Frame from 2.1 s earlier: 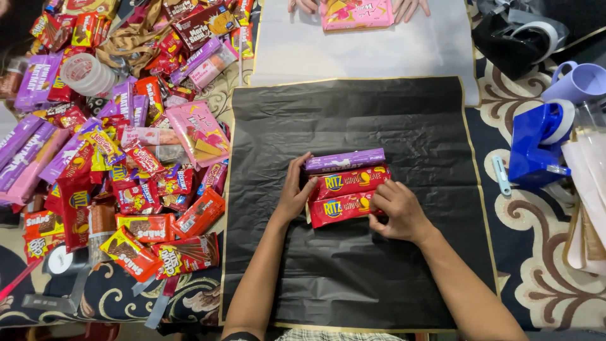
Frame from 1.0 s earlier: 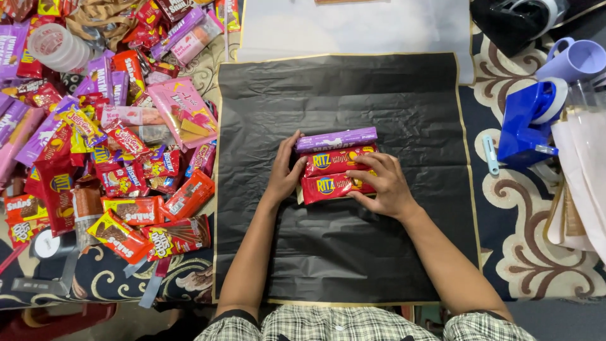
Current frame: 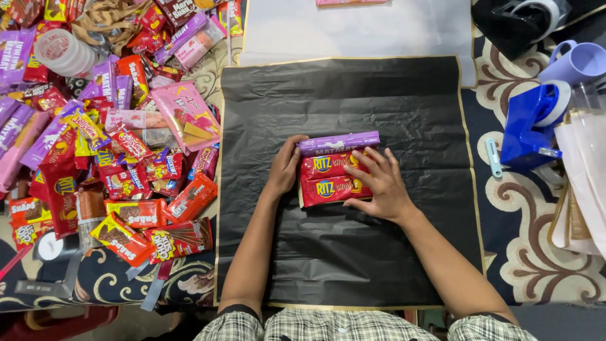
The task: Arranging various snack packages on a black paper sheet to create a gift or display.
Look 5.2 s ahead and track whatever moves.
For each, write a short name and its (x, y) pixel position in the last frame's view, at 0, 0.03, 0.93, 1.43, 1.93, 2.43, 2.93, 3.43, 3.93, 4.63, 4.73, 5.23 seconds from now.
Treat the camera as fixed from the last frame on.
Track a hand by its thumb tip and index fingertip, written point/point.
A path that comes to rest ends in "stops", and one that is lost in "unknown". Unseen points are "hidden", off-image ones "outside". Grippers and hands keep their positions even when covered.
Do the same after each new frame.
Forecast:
pair of red Ritz cracker packs: (336, 177) (337, 177) (372, 165) (411, 138) (402, 139) (407, 146) stops
brown Kue Sachima packet: (153, 138) (153, 138) (153, 138) (153, 138) (153, 138) (153, 138) (153, 138) (220, 145) (286, 152) (322, 163) (326, 164) (330, 163)
left hand: (297, 148)/(307, 137) (297, 148)/(307, 137) (302, 153)/(307, 138) (302, 153)/(307, 139) (302, 152)/(307, 138) (305, 154)/(310, 139) (210, 149)/(208, 135) (168, 137)/(164, 123) (298, 165)/(300, 141) (319, 183)/(293, 133) (321, 177)/(303, 132) (326, 173)/(304, 135)
right hand: (343, 205)/(344, 168) (344, 205)/(345, 168) (373, 183)/(383, 158) (406, 154)/(426, 137) (394, 152)/(404, 133) (357, 169)/(365, 137) (359, 167)/(365, 137) (359, 167)/(365, 137) (359, 169)/(365, 138) (360, 170)/(364, 138) (359, 170)/(364, 139) (353, 176)/(365, 139)

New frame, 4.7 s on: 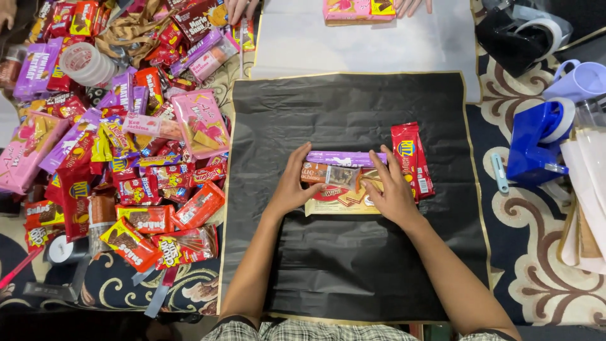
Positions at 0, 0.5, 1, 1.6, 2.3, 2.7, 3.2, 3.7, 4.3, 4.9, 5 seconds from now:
left hand: (326, 189)/(309, 144) (331, 185)/(311, 147) (333, 191)/(309, 146) (330, 187)/(329, 162) (333, 190)/(323, 155) (332, 191)/(313, 149) (300, 171)/(311, 147) (322, 176)/(314, 148) (333, 188)/(321, 154) (326, 190)/(321, 151) (325, 190)/(321, 152)
right hand: (364, 182)/(369, 152) (358, 188)/(370, 152) (361, 185)/(370, 153) (362, 183)/(370, 153) (358, 188)/(374, 153) (358, 189)/(374, 155) (360, 191)/(359, 174) (362, 186)/(367, 172) (361, 187)/(367, 170) (347, 212)/(355, 196) (347, 211)/(353, 195)

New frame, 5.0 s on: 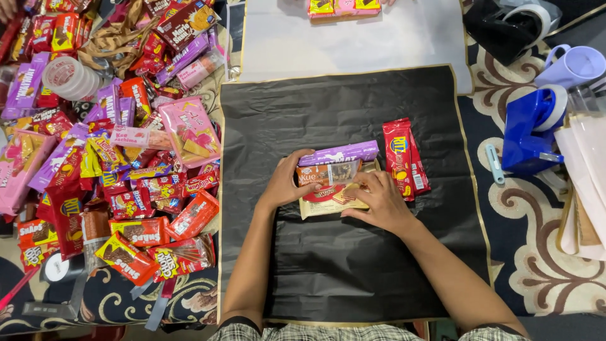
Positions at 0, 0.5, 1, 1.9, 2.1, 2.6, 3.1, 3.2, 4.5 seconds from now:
left hand: (319, 191)/(313, 153) (319, 194)/(311, 153) (304, 174)/(315, 155) (272, 159)/(275, 144) (231, 156)/(230, 145) (145, 162)/(131, 150) (181, 173)/(164, 163) (201, 186)/(184, 174) (269, 201)/(268, 184)
right hand: (342, 212)/(347, 194) (369, 182)/(374, 169) (388, 173)/(405, 153) (393, 165)/(397, 161) (393, 164)/(397, 163) (393, 165)/(396, 163) (391, 166)/(394, 164) (391, 166)/(393, 164) (403, 164)/(430, 143)

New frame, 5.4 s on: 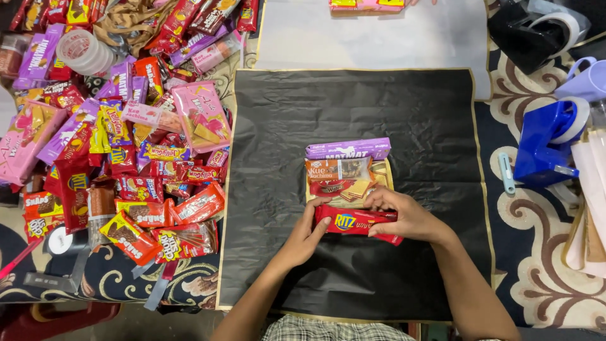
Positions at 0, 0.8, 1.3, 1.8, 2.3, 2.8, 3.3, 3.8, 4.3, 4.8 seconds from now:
pair of red Ritz cracker packs: (358, 224) (424, 158) stops
small red Biskuat packet: hidden hidden hidden hidden hidden hidden hidden hidden (222, 171) (390, 178)
left hand: (331, 222)/(332, 200) (386, 271)/(401, 259) (491, 334)/(512, 330) (418, 235)/(419, 223) (193, 161)/(178, 154) (194, 170)/(189, 161) (164, 178)/(150, 166) (152, 185)/(130, 179) (240, 180)/(206, 161) (327, 171)/(315, 141)
right hand: (367, 233)/(364, 204) (425, 159)/(438, 151) (424, 160)/(431, 151) (425, 160)/(431, 152) (425, 159)/(433, 151) (425, 159)/(434, 151) (425, 160)/(433, 151) (424, 160)/(432, 151) (407, 168)/(414, 163) (392, 181)/(411, 164)

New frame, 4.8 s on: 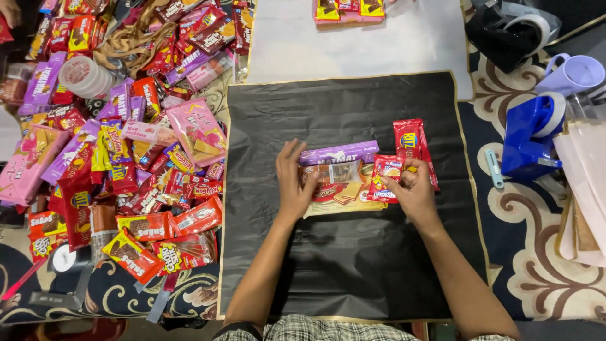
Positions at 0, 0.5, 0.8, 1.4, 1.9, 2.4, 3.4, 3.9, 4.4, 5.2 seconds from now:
small red Biskuat packet: (385, 179) (373, 183) (371, 183) (371, 183) (369, 184) (369, 184) (369, 184) (369, 184) hidden hidden
small red Biskuat packet: hidden hidden hidden hidden hidden hidden (277, 179) (396, 163) (375, 180) (370, 183)
left hand: (322, 175)/(309, 147) (333, 176)/(318, 148) (333, 177)/(317, 149) (321, 169)/(307, 144) (294, 166)/(289, 146) (177, 185)/(161, 178) (256, 179)/(244, 169) (317, 184)/(310, 165) (328, 177)/(314, 152) (328, 177)/(315, 155)
right hand: (387, 182)/(405, 164) (371, 184)/(388, 164) (375, 179)/(377, 164) (382, 177)/(382, 167) (419, 162)/(420, 159) (413, 162)/(415, 161) (357, 210)/(359, 193) (400, 168)/(401, 165) (384, 179)/(391, 169) (377, 182)/(383, 172)

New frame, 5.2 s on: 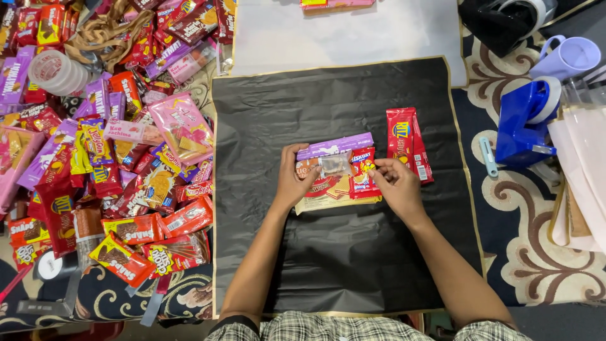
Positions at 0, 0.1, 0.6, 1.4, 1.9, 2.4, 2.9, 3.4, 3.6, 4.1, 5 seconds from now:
orange and yellow Snaps packet: (187, 218) (187, 218) (187, 218) (187, 218) (187, 218) (187, 218) (187, 218) (187, 218) (187, 218) (187, 218) (228, 193)
left hand: (321, 169)/(306, 147) (321, 169)/(306, 146) (322, 171)/(310, 148) (318, 168)/(310, 142) (305, 156)/(315, 147) (302, 151)/(304, 133) (291, 144)/(301, 132) (309, 152)/(315, 145) (308, 151)/(313, 141) (271, 162)/(277, 147) (230, 201)/(236, 201)
right hand: (371, 172)/(377, 163) (371, 172)/(378, 163) (370, 173)/(376, 165) (371, 182)/(344, 167) (370, 174)/(357, 163) (374, 172)/(372, 160) (399, 160)/(422, 145) (394, 166)/(420, 143) (393, 166)/(419, 143) (401, 155)/(420, 145) (400, 153)/(416, 144)

